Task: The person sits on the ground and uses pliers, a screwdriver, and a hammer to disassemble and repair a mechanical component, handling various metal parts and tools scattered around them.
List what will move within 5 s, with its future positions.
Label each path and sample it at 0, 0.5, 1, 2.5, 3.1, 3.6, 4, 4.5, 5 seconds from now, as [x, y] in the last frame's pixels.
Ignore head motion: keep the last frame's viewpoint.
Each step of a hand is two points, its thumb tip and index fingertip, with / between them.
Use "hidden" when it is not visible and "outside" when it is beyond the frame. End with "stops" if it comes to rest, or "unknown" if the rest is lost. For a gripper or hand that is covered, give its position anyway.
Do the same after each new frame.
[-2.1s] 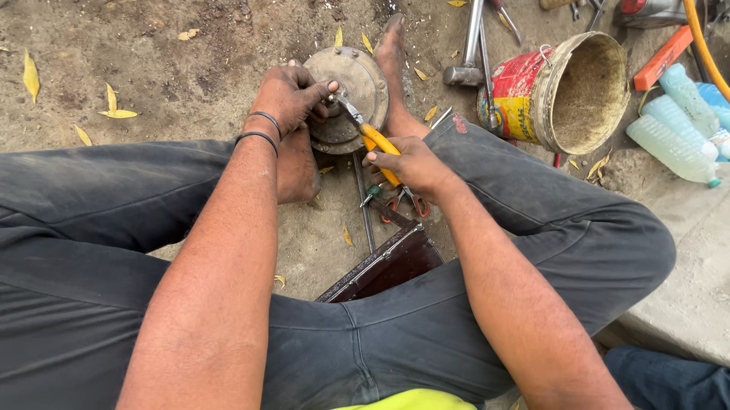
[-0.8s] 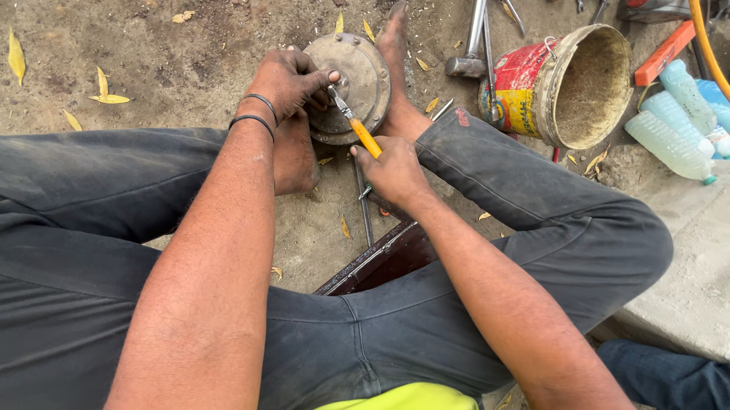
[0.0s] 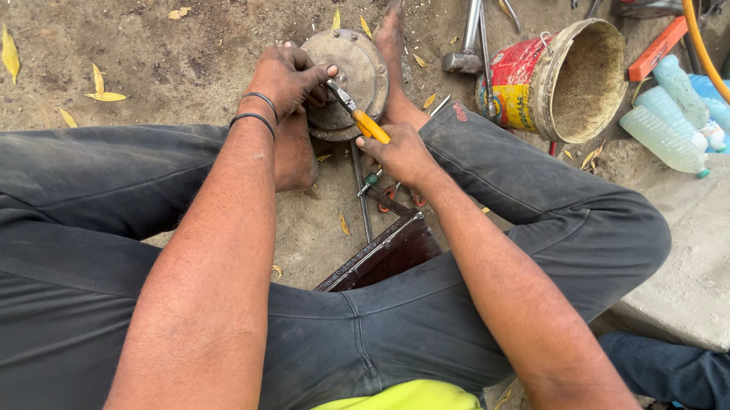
yellow-handled pliers: [359, 117] [359, 120] [362, 118] [328, 106] [347, 116] [387, 113] [359, 120] [362, 112] [369, 106]
left hand: [339, 69]/[324, 82] [339, 71]/[327, 79] [339, 66]/[322, 83] [344, 64]/[323, 81] [341, 63]/[325, 79] [333, 90]/[324, 64] [324, 87]/[331, 74] stops
right hand: [355, 142]/[368, 152] [357, 146]/[367, 147] [360, 136]/[358, 145] [296, 141]/[313, 164] [321, 152]/[344, 142] [394, 159]/[388, 148] [369, 152]/[360, 152] [385, 122]/[373, 141] [388, 146]/[394, 130]

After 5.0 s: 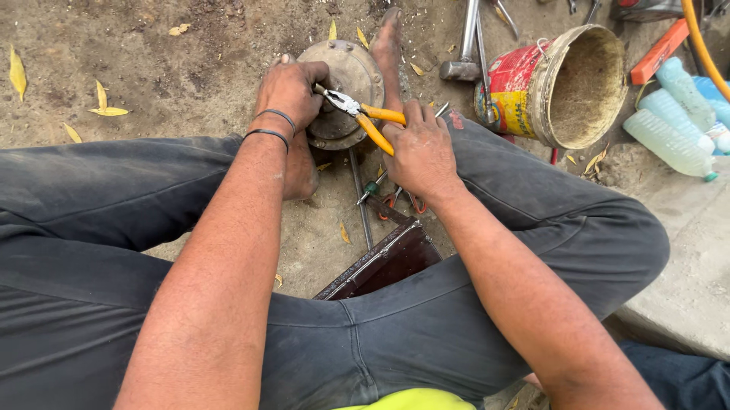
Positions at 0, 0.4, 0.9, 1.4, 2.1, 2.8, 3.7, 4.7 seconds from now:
yellow-handled pliers: [365, 116] [363, 125] [400, 112] [414, 134] [397, 136] [393, 142] [390, 134] [405, 92]
left hand: [321, 97]/[328, 85] [324, 101]/[329, 87] [329, 98]/[332, 89] [330, 92]/[326, 85] [315, 98]/[318, 90] [322, 102]/[317, 79] [336, 91]/[327, 73] [333, 85]/[330, 75]
right hand: [385, 155]/[391, 139] [369, 157]/[378, 147] [410, 150]/[424, 131] [426, 173]/[436, 152] [408, 177]/[418, 163] [408, 180]/[417, 163] [406, 167]/[408, 140] [390, 123]/[400, 119]

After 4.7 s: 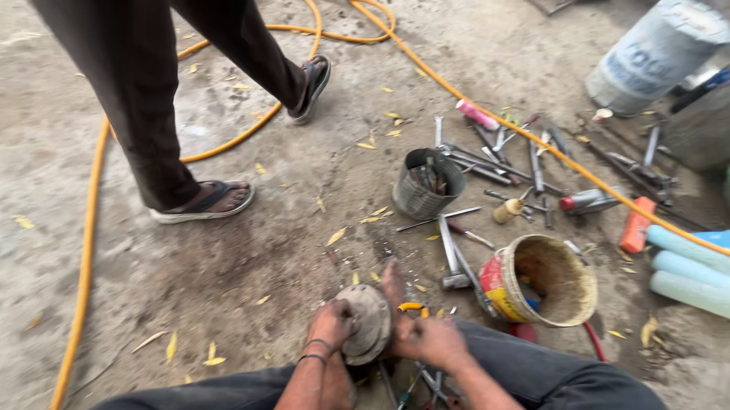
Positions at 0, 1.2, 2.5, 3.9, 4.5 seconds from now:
small metal pin: hidden hidden [411, 303] [435, 296] hidden
left hand: [356, 319]/[353, 312] [363, 309]/[358, 303] [412, 313]/[415, 296] [356, 324]/[352, 312] [349, 337]/[341, 323]
right hand: [405, 338]/[416, 332] [398, 335]/[402, 325] [410, 299]/[404, 309] [433, 291]/[440, 292] [410, 337]/[419, 322]

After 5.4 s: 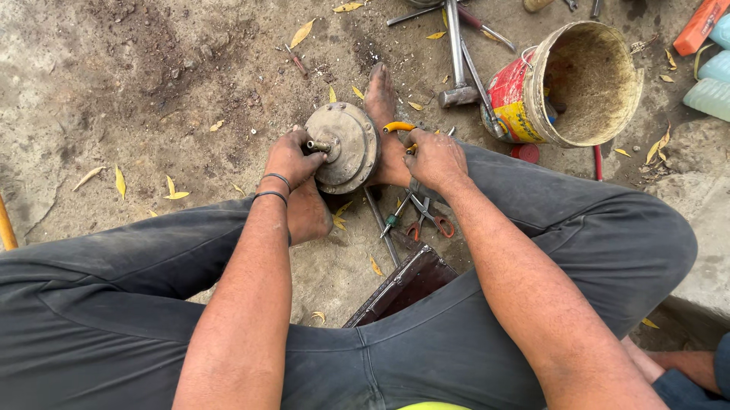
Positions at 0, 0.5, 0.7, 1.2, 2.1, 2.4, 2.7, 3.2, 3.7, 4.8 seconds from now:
yellow-handled pliers: [400, 131] [405, 127] [407, 126] [430, 61] [454, 68] [434, 70] [429, 78] [427, 97] [423, 100] [414, 105]
round metal housing with brass fitting: [340, 147] [340, 147] [341, 147] [340, 146] [337, 143] [329, 137] stops
left hand: [327, 155]/[313, 145] [337, 147]/[317, 141] [336, 143]/[318, 140] [333, 140]/[318, 137] [356, 158]/[351, 145] [351, 161]/[359, 143] [359, 157]/[358, 147] [363, 155]/[359, 144] [356, 152]/[358, 139] [355, 155]/[351, 146]
right hand: [402, 158]/[405, 144] [413, 138]/[422, 128] [419, 137]/[427, 128] [462, 87]/[450, 85] [443, 79]/[442, 101] [422, 81]/[424, 104] [417, 93]/[420, 115] [413, 110]/[418, 126] [410, 111]/[420, 128] [404, 113]/[418, 120]

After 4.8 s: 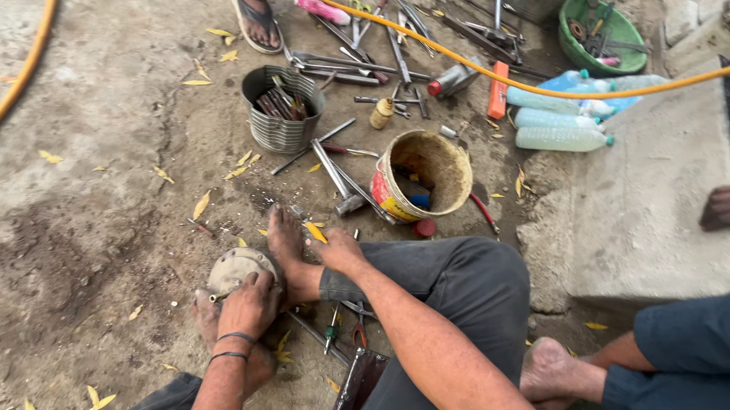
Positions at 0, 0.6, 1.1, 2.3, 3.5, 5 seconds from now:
yellow-handled pliers: [313, 229] [309, 249] stops
small metal pin: hidden hidden [721, 149] [458, 133] hidden hidden
left hand: [276, 290]/[270, 283] [274, 290]/[268, 284] [274, 289]/[268, 282] [280, 287]/[265, 279] [296, 259]/[294, 255] [280, 302]/[270, 303]
right hand: [305, 240]/[321, 239] [290, 245]/[278, 228] [709, 168]/[686, 168] [464, 107]/[464, 117] [346, 193]/[348, 200] [404, 148]/[420, 151]

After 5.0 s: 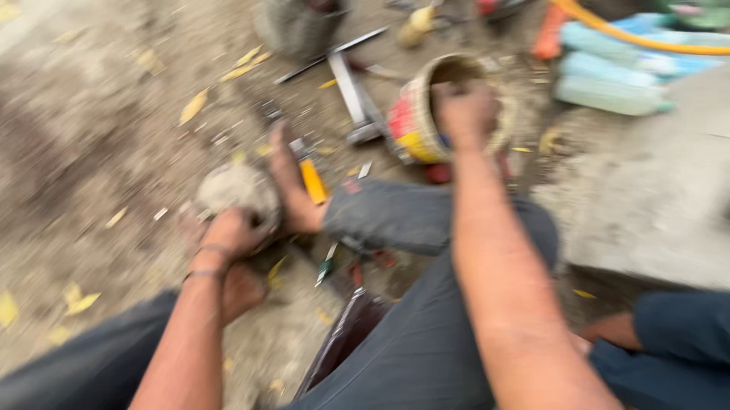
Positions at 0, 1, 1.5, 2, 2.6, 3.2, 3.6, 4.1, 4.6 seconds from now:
yellow-handled pliers: [309, 173] [332, 116] [303, 213] [241, 242] [232, 243] [236, 236] [255, 194] [293, 241] [293, 225]
round metal housing with brass fitting: [240, 205] [239, 203] [237, 205] [236, 202] [235, 206] [238, 205] [206, 214] [229, 202] [231, 202]
screwdriver with green handle and yellow shaft: hidden hidden hidden [631, 22] [721, 24] [330, 154] [293, 158] stops
left hand: [274, 227]/[263, 225] [273, 231]/[259, 224] [259, 219]/[248, 216] [249, 205]/[248, 211] [245, 211]/[238, 217] [249, 199]/[247, 209] [227, 152]/[261, 159] [233, 192]/[229, 190] [242, 207]/[245, 198]
right hand: [440, 73]/[456, 80] [314, 117]/[319, 115] [291, 215]/[291, 199] [385, 135]/[382, 121] [688, 25]/[663, 28] [337, 191]/[333, 177] [266, 234]/[265, 231] [303, 254]/[296, 261] [305, 221]/[314, 233]

